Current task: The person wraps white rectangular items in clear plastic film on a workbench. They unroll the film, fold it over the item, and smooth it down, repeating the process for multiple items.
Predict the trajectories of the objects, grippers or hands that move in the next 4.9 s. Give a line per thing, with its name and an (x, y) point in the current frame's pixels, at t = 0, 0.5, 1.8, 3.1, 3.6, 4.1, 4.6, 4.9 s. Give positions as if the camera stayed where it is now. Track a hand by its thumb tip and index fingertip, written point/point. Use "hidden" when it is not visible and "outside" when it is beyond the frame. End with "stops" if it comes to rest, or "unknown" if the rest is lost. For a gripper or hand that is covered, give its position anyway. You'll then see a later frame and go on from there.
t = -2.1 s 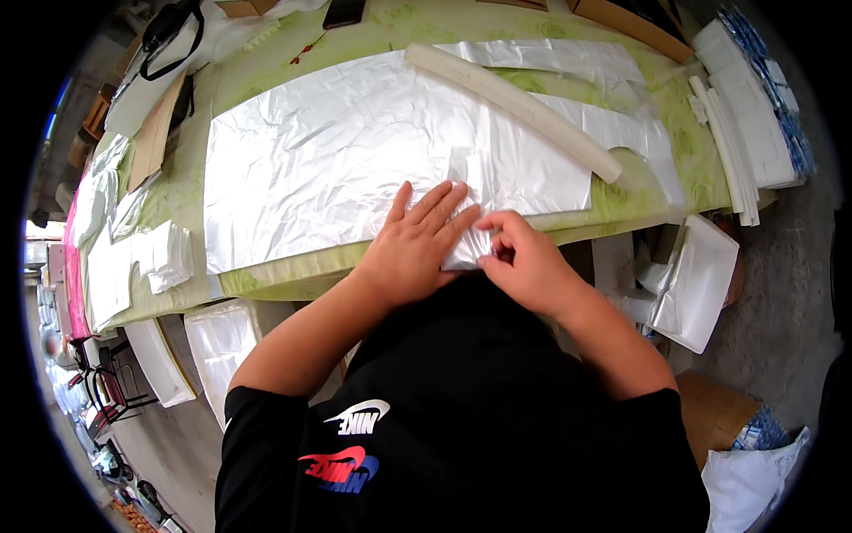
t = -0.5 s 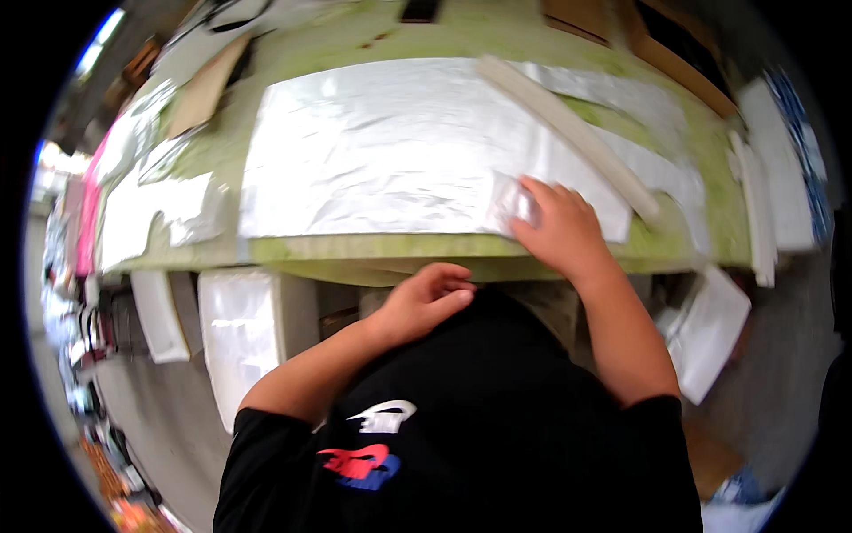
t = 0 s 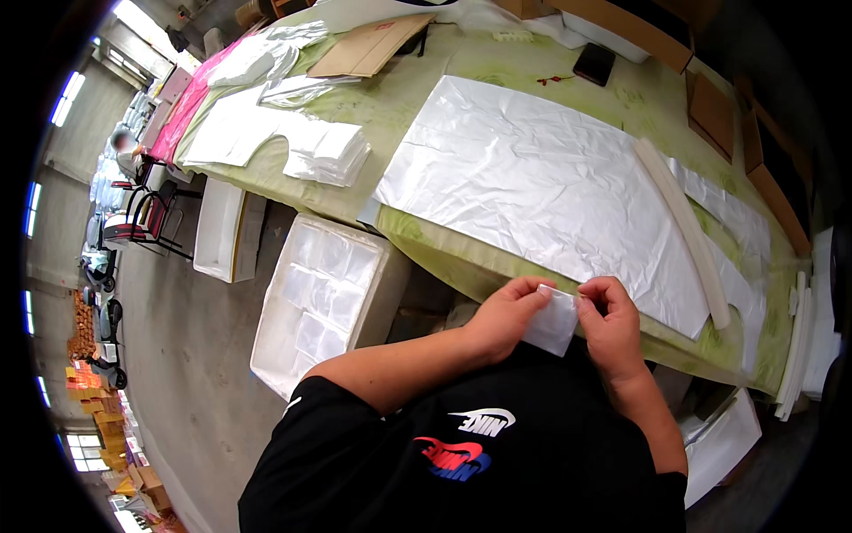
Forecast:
folded white plastic bag: (552, 320) (546, 304) hidden (389, 113) stops
white plastic bag: (559, 193) (559, 193) (559, 193) (590, 216) (591, 213) stops
left hand: (546, 291)/(551, 289) (496, 305)/(490, 289) (397, 117)/(403, 108) (678, 300)/(675, 293) (678, 298)/(674, 292) (682, 289)/(675, 283) (684, 271)/(678, 267) (683, 272)/(677, 268)
right hand: (577, 302)/(580, 292) (569, 282)/(571, 275) (665, 286)/(675, 270) (656, 366)/(667, 354) (674, 333)/(681, 324) (686, 317)/(692, 312) (688, 333)/(692, 338) (683, 300)/(693, 284)

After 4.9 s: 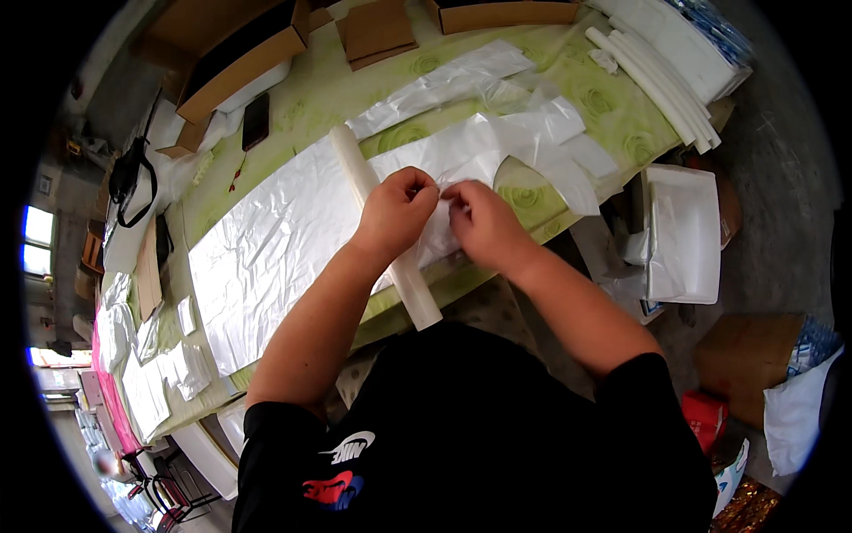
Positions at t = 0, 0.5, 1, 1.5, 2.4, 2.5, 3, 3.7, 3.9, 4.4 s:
white roller tube: (382, 224) (382, 224) (382, 224) (361, 236) (366, 232) (364, 236) (336, 249) (311, 263) stops
white plastic bag: (343, 224) (343, 215) (327, 249) (295, 241) (289, 257) (290, 256) (277, 257) (292, 247) (298, 242) (287, 243)
left hand: (431, 191)/(429, 192) (449, 146)/(431, 136) (266, 241)/(255, 226) (346, 252)/(343, 232) (342, 233)/(336, 216) (350, 239)/(343, 221) (343, 239)/(343, 222) (333, 274)/(328, 249) stops
right hand: (460, 208)/(455, 185) (457, 189)/(433, 154) (491, 146)/(498, 112) (499, 144)/(497, 124) (452, 213)/(438, 205) (430, 239)/(414, 229) (360, 271)/(345, 257) (373, 136)/(386, 96) (482, 86)/(506, 55) (333, 191)/(328, 157)

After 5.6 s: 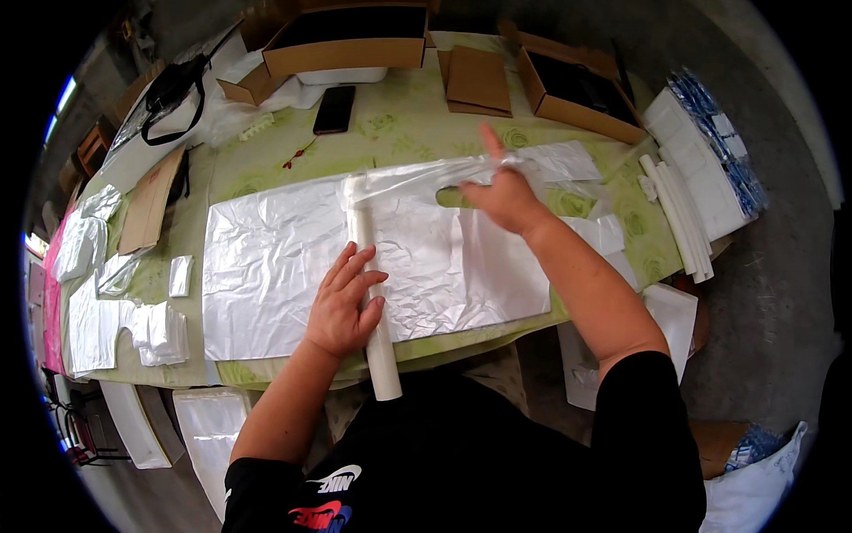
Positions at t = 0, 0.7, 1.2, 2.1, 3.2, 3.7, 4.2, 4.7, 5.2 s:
white roller tube: (369, 286) (369, 287) (369, 293) (310, 295) (208, 300) (304, 312) (344, 333) (335, 317) (383, 299)
white plastic bag: (339, 247) (319, 266) (303, 261) (276, 268) (206, 263) (288, 280) (327, 296) (315, 282) (365, 276)
left hand: (377, 300)/(383, 278) (382, 297)/(384, 276) (388, 294)/(387, 270) (278, 279)/(278, 264) (226, 314)/(195, 283) (312, 314)/(280, 276) (352, 328)/(322, 309) (358, 342)/(343, 310) (355, 216)/(300, 198)
right hand: (477, 172)/(505, 123) (473, 228)/(478, 199) (360, 225)/(342, 204) (316, 359)/(302, 355) (400, 385)/(390, 383) (379, 380)/(367, 346) (361, 342)/(367, 351) (375, 344)/(371, 346) (423, 345)/(424, 326)

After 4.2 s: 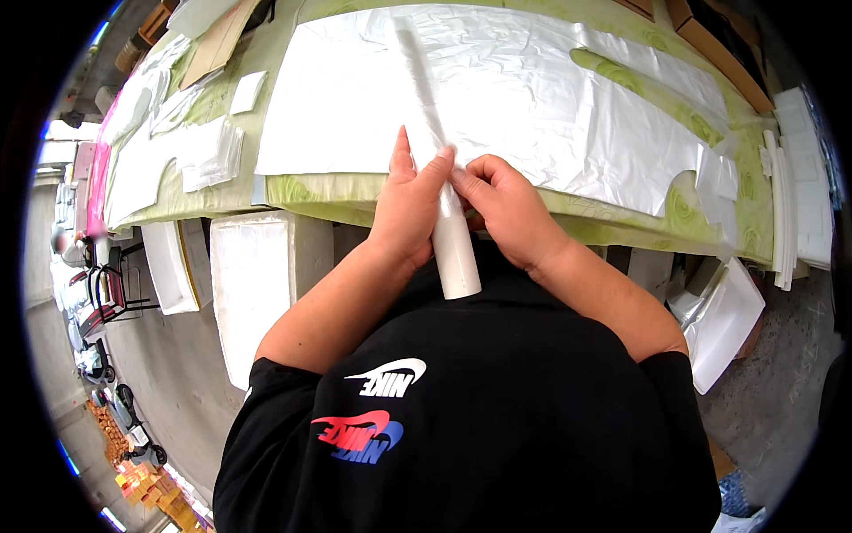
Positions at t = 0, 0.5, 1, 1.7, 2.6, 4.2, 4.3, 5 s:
white roller tube: (434, 157) (431, 134) (488, 135) (520, 158) (568, 235) (618, 97) stops
white plastic bag: (423, 113) (413, 93) (472, 107) (502, 121) (500, 126) (543, 179) (544, 180) (538, 132)
left hand: (445, 153)/(410, 134) (449, 169)/(437, 136) (472, 46)/(408, 22) (465, 46)/(456, 48) (459, 51)/(449, 40) (510, 216)/(549, 175) (511, 212)/(549, 170) (520, 157)/(524, 103)
right hand: (453, 171)/(455, 187) (470, 177)/(461, 182) (521, 198)/(525, 182) (551, 213)/(551, 199) (597, 367)/(604, 333) (571, 237)/(557, 203) (568, 231)/(555, 199) (553, 133)/(556, 139)

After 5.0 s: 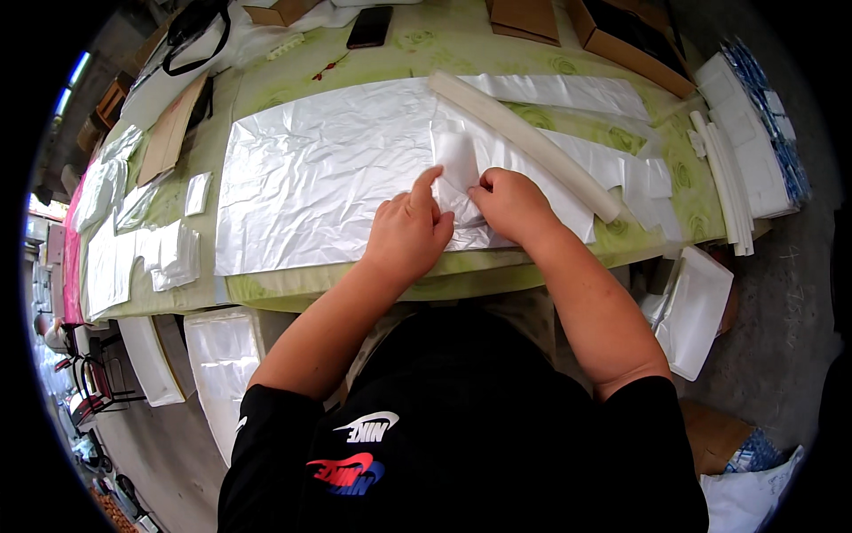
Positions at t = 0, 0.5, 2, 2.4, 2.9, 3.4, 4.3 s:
white roller tube: (528, 140) (528, 140) (528, 140) (528, 140) (528, 140) (528, 140) (507, 172)
white plastic bag: (459, 193) (465, 209) (483, 214) (441, 291) (231, 216) (208, 184) (191, 202)
left hand: (446, 222)/(440, 170) (469, 257)/(475, 198) (487, 251)/(492, 200) (436, 279)/(446, 275) (237, 195)/(227, 181) (226, 174)/(204, 157) (429, 197)/(431, 147)
right hand: (473, 191)/(480, 195) (481, 235)/(487, 211) (500, 221)/(504, 182) (462, 284)/(459, 249) (448, 279)/(443, 268) (449, 292)/(441, 284) (521, 260)/(541, 211)

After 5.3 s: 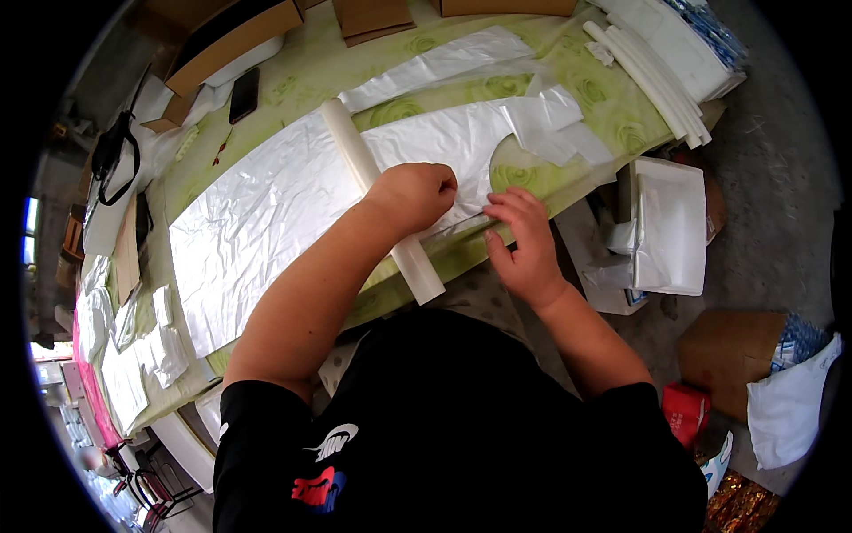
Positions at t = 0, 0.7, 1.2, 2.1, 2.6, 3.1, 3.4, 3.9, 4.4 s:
white roller tube: (379, 197) (379, 197) (379, 197) (358, 208) (317, 228) (301, 239) (296, 242) (261, 261) (210, 291)
white plastic bag: (343, 200) (341, 203) (364, 184) (302, 215) (284, 224) (283, 224) (271, 231) (248, 231) (221, 242)
left hand: (449, 195)/(445, 190) (449, 176)/(439, 164) (360, 136)/(355, 127) (344, 223)/(328, 180) (330, 223)/(329, 209) (324, 267)/(302, 231) (299, 251)/(299, 225) (270, 253)/(282, 237) (239, 300)/(215, 266)
right hand: (491, 233)/(490, 209) (484, 136)/(489, 91) (509, 133)/(528, 95) (409, 266)/(391, 241) (364, 228)/(348, 201) (326, 178)/(324, 141) (299, 285)/(282, 276) (283, 339)/(272, 334) (324, 352)/(311, 351)

